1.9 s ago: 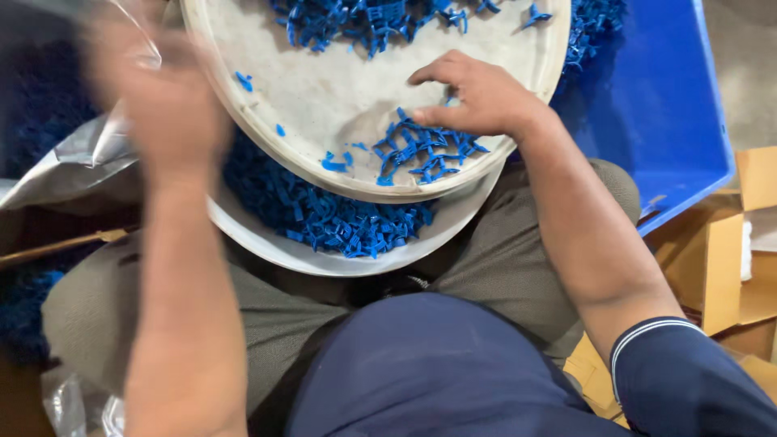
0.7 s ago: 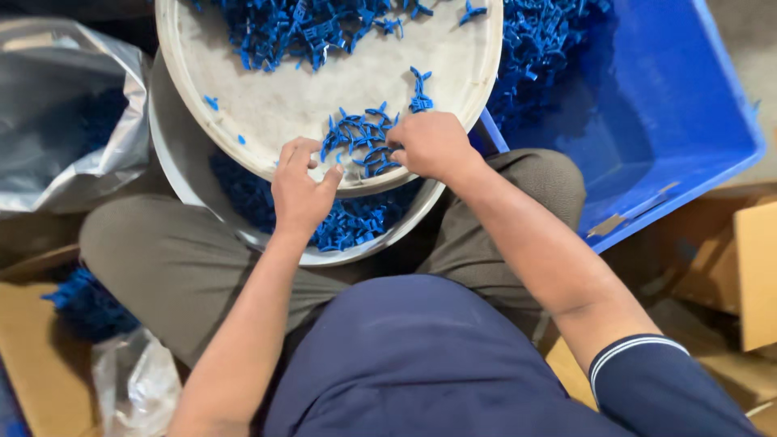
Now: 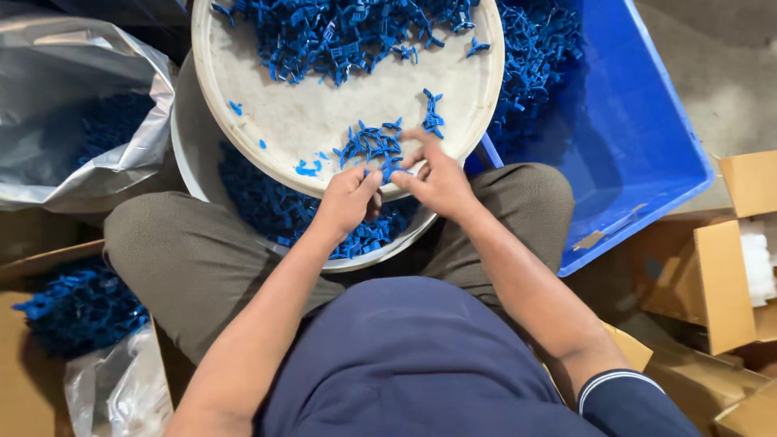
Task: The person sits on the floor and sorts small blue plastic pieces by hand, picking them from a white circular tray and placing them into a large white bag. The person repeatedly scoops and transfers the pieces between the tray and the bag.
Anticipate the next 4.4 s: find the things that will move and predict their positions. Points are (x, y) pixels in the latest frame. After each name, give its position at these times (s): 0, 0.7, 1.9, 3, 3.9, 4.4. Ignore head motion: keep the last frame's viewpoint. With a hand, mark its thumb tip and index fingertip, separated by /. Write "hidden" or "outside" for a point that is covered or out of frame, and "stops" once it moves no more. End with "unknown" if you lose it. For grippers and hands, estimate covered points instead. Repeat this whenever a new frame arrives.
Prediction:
small cluster of blue plastic pieces: (369, 144) (369, 144) (358, 190) hidden hidden hidden
left hand: (378, 175)/(382, 188) (144, 121)/(96, 98) (358, 189)/(370, 168) (314, 163)/(311, 152) (293, 136)/(291, 130) (313, 131)/(285, 98)
right hand: (397, 181)/(401, 154) (430, 132)/(441, 100) (372, 212)/(371, 178) (370, 198)/(344, 180) (377, 227)/(362, 206) (331, 111)/(323, 62)

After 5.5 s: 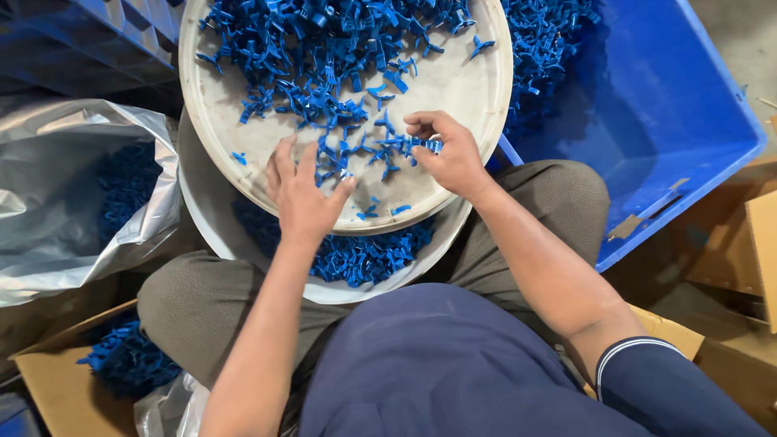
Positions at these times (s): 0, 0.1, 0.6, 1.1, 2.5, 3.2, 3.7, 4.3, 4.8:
left hand: (353, 182)/(315, 145) (353, 182)/(321, 153) (347, 198)/(338, 169) (373, 194)/(369, 178) (340, 177)/(343, 172) (379, 185)/(367, 178) (339, 178)/(344, 181) (370, 186)/(369, 179) (373, 184)/(379, 191)
right hand: (415, 153)/(410, 121) (417, 147)/(415, 116) (406, 148)/(406, 121) (379, 180)/(380, 163) (417, 110)/(419, 102) (363, 164)/(373, 164) (460, 100)/(462, 90) (412, 151)/(417, 144) (373, 199)/(384, 194)

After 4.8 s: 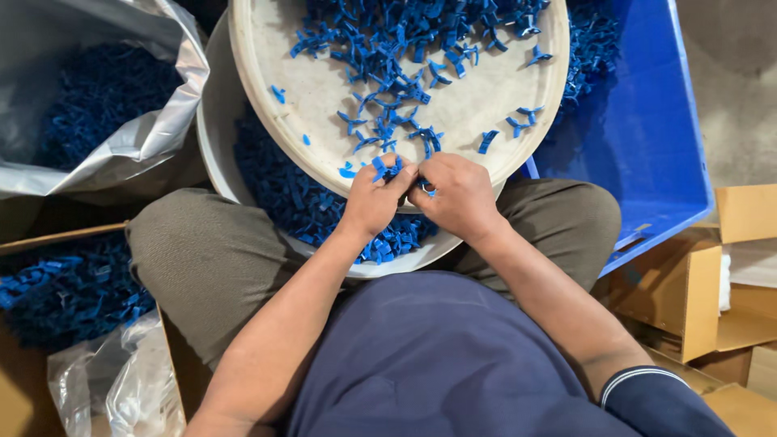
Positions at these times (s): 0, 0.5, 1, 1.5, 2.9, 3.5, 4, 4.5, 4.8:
handful of blue plastic pieces: (386, 170) (402, 180) (377, 158) hidden (362, 171) (355, 162) (364, 162) (372, 163) (370, 159)
left hand: (412, 167)/(415, 176) (419, 196)/(411, 204) (395, 150)/(399, 157) (383, 139)/(382, 136) (351, 133)/(368, 140) (376, 145)/(369, 154) (397, 153)/(404, 150) (386, 158)/(387, 152) (392, 152)/(385, 144)
right hand: (413, 183)/(428, 181) (426, 170)/(417, 149) (490, 124)/(493, 119) (453, 132)/(461, 127) (418, 151)/(422, 142) (425, 161)/(430, 150) (407, 186)/(405, 161) (440, 148)/(450, 150) (423, 125)/(432, 116)

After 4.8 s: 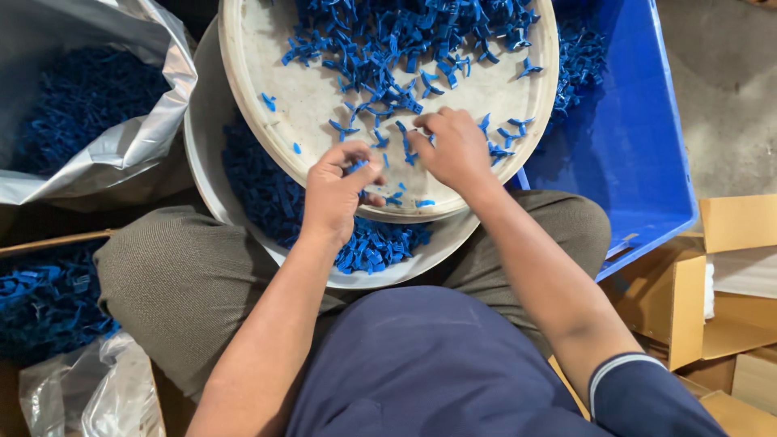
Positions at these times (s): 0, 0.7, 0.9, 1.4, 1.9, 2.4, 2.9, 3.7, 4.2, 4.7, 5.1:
handful of blue plastic pieces: (357, 170) (364, 195) (355, 185) (348, 177) (353, 188) (365, 169) (358, 169) (346, 168) (334, 166) (324, 169) (326, 163)
left hand: (379, 164)/(371, 155) (371, 161)/(371, 169) (353, 161)/(346, 150) (335, 145)/(345, 152) (357, 155)/(355, 145) (396, 170)/(391, 178) (386, 186)/(391, 192) (354, 150)/(349, 134) (350, 144)/(344, 142) (338, 140)/(332, 141) (340, 137)/(337, 139)
right hand: (410, 137)/(418, 127) (428, 162)/(440, 151) (386, 152)/(394, 140) (375, 127)/(372, 100) (416, 186)/(407, 167) (407, 207)/(398, 196) (445, 139)/(438, 143) (422, 109)/(427, 90) (410, 165)/(418, 163) (428, 181)/(427, 170) (380, 189)/(385, 177)

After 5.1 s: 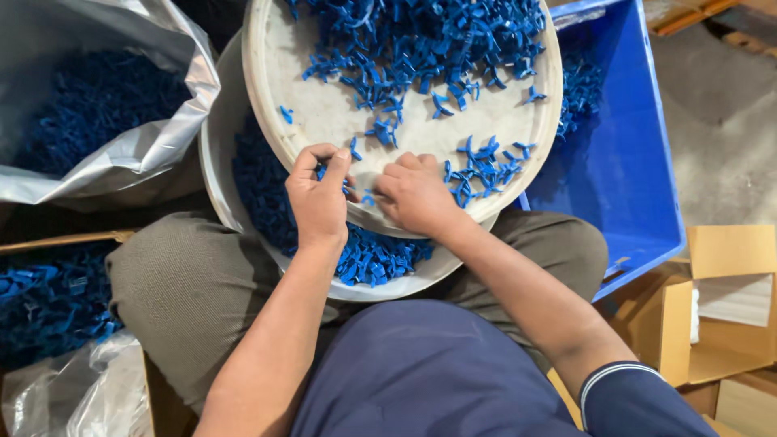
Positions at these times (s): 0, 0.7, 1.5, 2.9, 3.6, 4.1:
handful of blue plastic pieces: (331, 177) (333, 182) hidden (368, 189) (324, 180) (329, 177)
left hand: (346, 152)/(343, 154) (355, 164)/(351, 163) (383, 169)/(375, 174) (389, 181)/(378, 175) (335, 155)/(324, 149) (343, 153)/(335, 148)
right hand: (381, 203)/(387, 191) (430, 198)/(421, 186) (404, 200)/(400, 199) (389, 190)/(388, 166) (365, 180)/(365, 155) (369, 137)/(376, 119)

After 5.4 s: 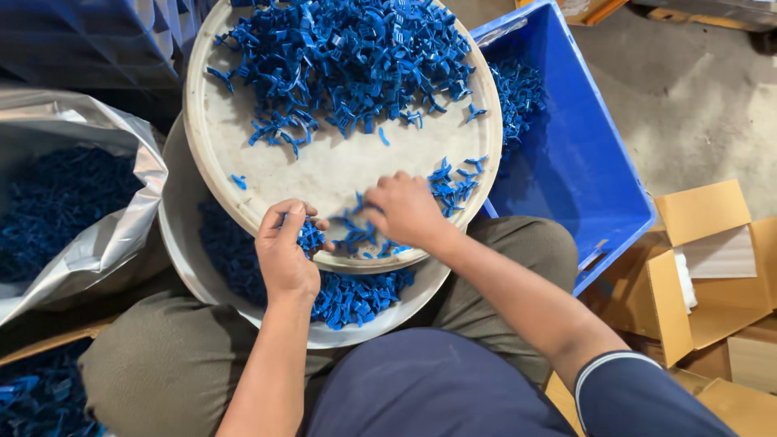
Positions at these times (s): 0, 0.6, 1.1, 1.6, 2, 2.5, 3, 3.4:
handful of blue plastic pieces: (308, 237) (307, 240) (320, 234) (314, 247) (317, 226) (319, 239) (318, 227) (244, 226)
left hand: (298, 207)/(301, 207) (303, 214)/(304, 207) (302, 207)/(316, 206) (303, 215)/(309, 212) (285, 207)/(312, 204) (310, 215)/(317, 208) (310, 199)/(314, 200) (209, 193)/(220, 200)
right hand: (370, 220)/(372, 205) (399, 148)/(409, 139) (381, 172)/(384, 166) (366, 182)/(377, 166) (346, 223)/(341, 186) (419, 136)/(424, 134) (436, 150)/(440, 141) (424, 211)/(424, 159)

